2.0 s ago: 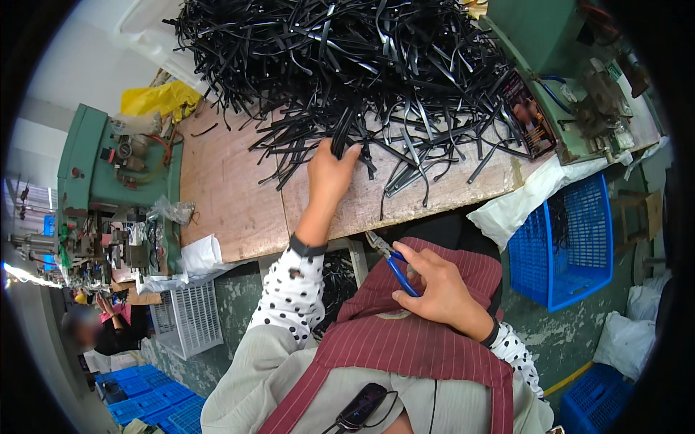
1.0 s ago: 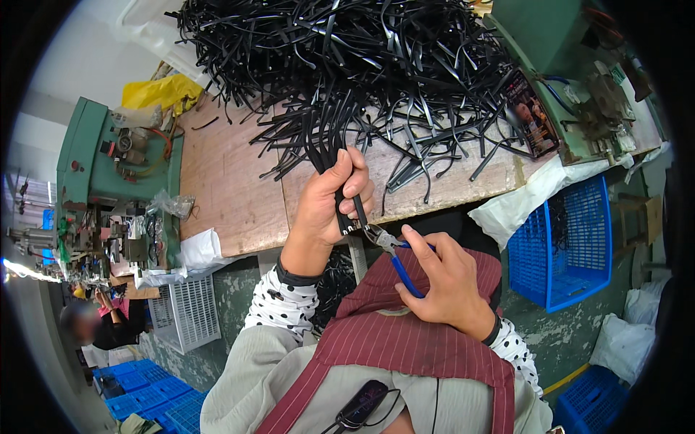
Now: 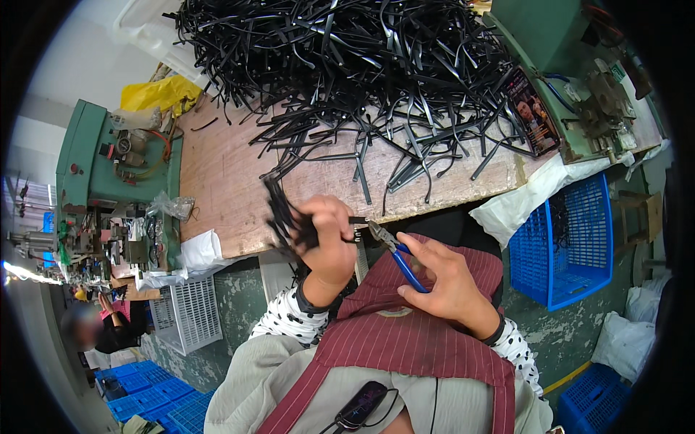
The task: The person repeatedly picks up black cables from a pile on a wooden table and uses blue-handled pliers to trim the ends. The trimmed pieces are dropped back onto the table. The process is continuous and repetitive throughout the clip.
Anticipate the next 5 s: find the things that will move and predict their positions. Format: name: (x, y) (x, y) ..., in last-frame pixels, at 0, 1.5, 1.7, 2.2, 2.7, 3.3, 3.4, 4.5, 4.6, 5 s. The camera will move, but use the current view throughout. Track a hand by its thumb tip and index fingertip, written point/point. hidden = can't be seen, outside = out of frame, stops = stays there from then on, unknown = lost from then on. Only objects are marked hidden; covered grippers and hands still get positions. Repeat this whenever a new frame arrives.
blue-handled pliers: (394, 248) (376, 258) (375, 263) (380, 262) (390, 260) (390, 256) (386, 255) (385, 259) (386, 258) (393, 256)
bundle of black plastic strips: (304, 226) (307, 202) (313, 204) (294, 244) (316, 202) (305, 162) (305, 179) (297, 232) (308, 242) (316, 203)
left hand: (321, 215)/(331, 208) (312, 194)/(332, 194) (317, 200)/(342, 202) (317, 242)/(327, 228) (336, 191)/(342, 187) (316, 168)/(306, 161) (318, 177)/(309, 175) (313, 239)/(329, 227) (331, 249)/(338, 234) (326, 194)/(339, 195)
right hand: (401, 292)/(399, 233) (397, 284)/(381, 234) (398, 288)/(381, 239) (394, 305)/(384, 247) (398, 301)/(391, 247) (397, 300)/(396, 242) (395, 297)/(394, 239) (398, 303)/(390, 245) (398, 304)/(390, 245) (401, 299)/(395, 244)

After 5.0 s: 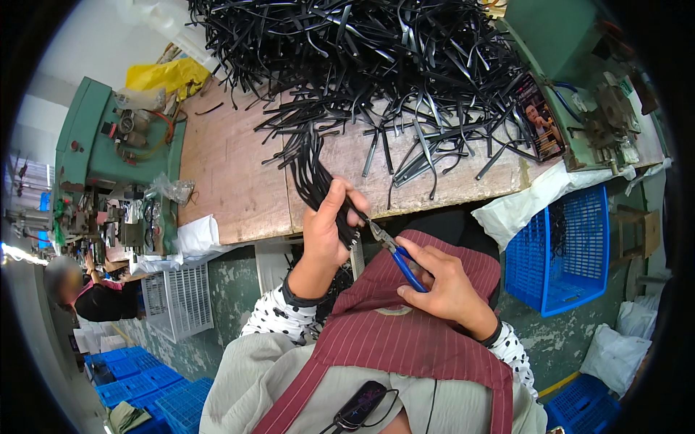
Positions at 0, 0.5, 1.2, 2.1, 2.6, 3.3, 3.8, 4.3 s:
bundle of black plastic strips: (321, 191) (383, 136) (328, 178) (336, 182) (304, 203) (319, 186) (356, 143) (316, 178)
left hand: (332, 182)/(345, 185) (378, 151)/(366, 143) (341, 178)/(353, 177) (349, 178)/(355, 188) (324, 194)/(330, 198) (343, 175)/(342, 174) (352, 159)/(342, 149) (325, 166)/(336, 177)
right hand: (401, 294)/(399, 238) (402, 295)/(404, 238) (405, 284)/(407, 227) (405, 284)/(399, 232) (407, 283)/(401, 230) (402, 288)/(401, 235) (403, 290)/(408, 234) (405, 279)/(404, 225)

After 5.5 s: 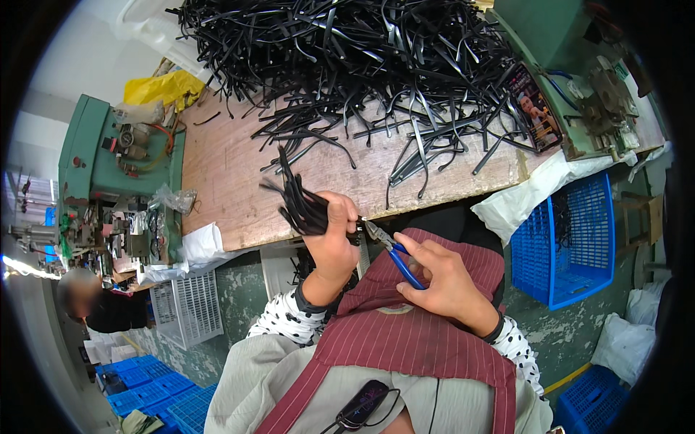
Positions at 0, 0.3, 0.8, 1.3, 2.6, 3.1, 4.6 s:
blue-handled pliers: (392, 247) (399, 247) (414, 238) (398, 247) (401, 246) (416, 231) (398, 251)
bundle of black plastic strips: (313, 212) (388, 159) (380, 133) (342, 173) (398, 133) (324, 166) (310, 204)
left hand: (336, 199)/(340, 204) (382, 163)/(395, 149) (384, 146)/(380, 133) (341, 163)/(358, 183) (390, 151)/(379, 142) (349, 169)/(354, 162) (311, 203)/(334, 207)
right hand: (400, 290)/(396, 234) (406, 291)/(406, 232) (415, 282)/(424, 223) (419, 276)/(412, 225) (410, 289)/(410, 234) (414, 279)/(424, 215) (408, 291)/(404, 239)

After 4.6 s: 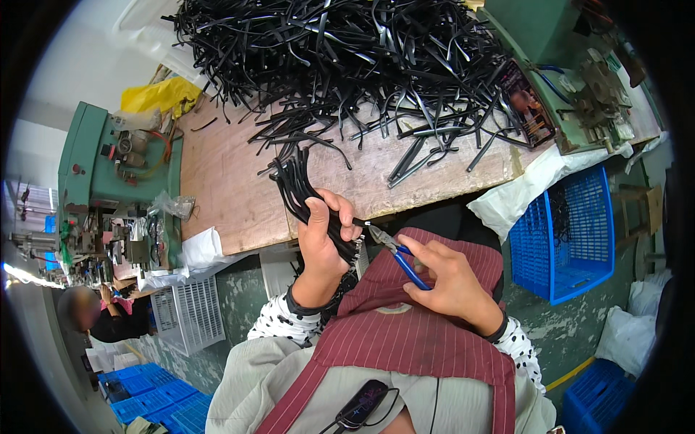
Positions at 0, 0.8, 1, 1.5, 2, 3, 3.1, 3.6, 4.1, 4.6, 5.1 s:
blue-handled pliers: (395, 248) (395, 257) (403, 249) (409, 240) (412, 243) (385, 250) (386, 247) (387, 246) (391, 245) stops
small bunch of black plastic strips: hidden hidden hidden hidden hidden (341, 178) (339, 203) (313, 226) (327, 195) (339, 168) (345, 185)
left hand: (308, 202)/(331, 206) (298, 157)/(283, 104) (330, 138)/(318, 101) (382, 142)/(371, 121) (343, 160)/(339, 162) (331, 173)/(350, 198) (318, 181)/(340, 199) (322, 228)/(340, 219) (363, 157)/(357, 150) (333, 158)/(351, 176) (330, 168)/(348, 188)
right hand: (407, 288)/(400, 237) (405, 295)/(401, 243) (409, 288)/(407, 237) (413, 279)/(415, 226) (416, 282)/(419, 230) (410, 279)/(398, 227) (409, 280)/(399, 227) (399, 289)/(395, 232) (401, 288)/(401, 231) (409, 272)/(407, 218) (410, 273)/(404, 220)

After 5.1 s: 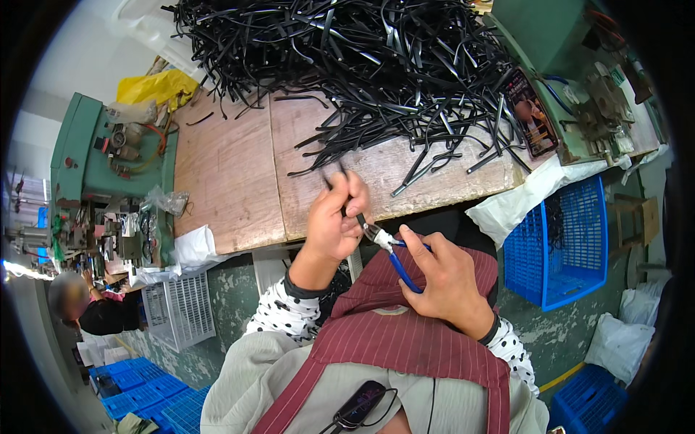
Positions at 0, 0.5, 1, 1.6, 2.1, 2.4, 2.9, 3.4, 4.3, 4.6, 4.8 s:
blue-handled pliers: (390, 246) (390, 246) (395, 248) (407, 233) (415, 224) (386, 245) (388, 247) (391, 247) (398, 237) (388, 249) (385, 254)
small bunch of black plastic strips: (345, 189) (318, 217) (366, 98) (343, 139) (325, 175) (331, 183) (310, 204) (318, 194) (327, 164) (333, 175) (334, 177)
left hand: (331, 171)/(349, 192) (328, 221)/(348, 213) (369, 106)/(373, 96) (351, 156)/(368, 138) (340, 175)/(345, 183) (328, 165)/(347, 188) (315, 195)/(339, 207) (326, 187)/(344, 196) (329, 148)/(348, 163) (331, 156)/(347, 179) (333, 160)/(347, 185)
right hand: (407, 279)/(405, 227) (397, 290)/(397, 233) (399, 289)/(403, 235) (405, 274)/(415, 220) (411, 267)/(424, 211) (402, 277)/(400, 224) (398, 286)/(396, 233) (396, 289)/(397, 235) (409, 276)/(413, 220) (408, 278)/(402, 228) (407, 282)/(398, 232)

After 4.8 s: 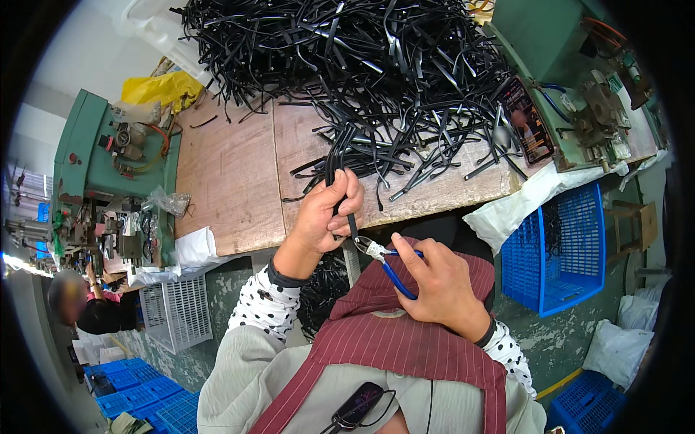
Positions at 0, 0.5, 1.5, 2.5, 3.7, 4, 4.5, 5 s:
blue-handled pliers: (383, 257) (389, 248) (403, 241) (390, 250) (397, 247) (393, 245) (384, 253) (382, 256)
small bunch of black plastic strips: (336, 181) (312, 229) (334, 124) (321, 188) (343, 138) (336, 175) (329, 183) (305, 208)
left hand: (334, 166)/(347, 189) (321, 223)/(339, 219) (351, 135)/(351, 123) (304, 179)/(333, 203) (356, 146)/(347, 137) (346, 171)/(345, 178) (326, 167)/(347, 200) (303, 198)/(335, 217)
right hand: (405, 286)/(397, 236) (395, 291)/(397, 235) (402, 285)/(411, 227) (404, 285)/(401, 233) (400, 290)/(404, 235) (400, 284)/(404, 230) (403, 283)/(400, 232) (400, 290)/(394, 238)

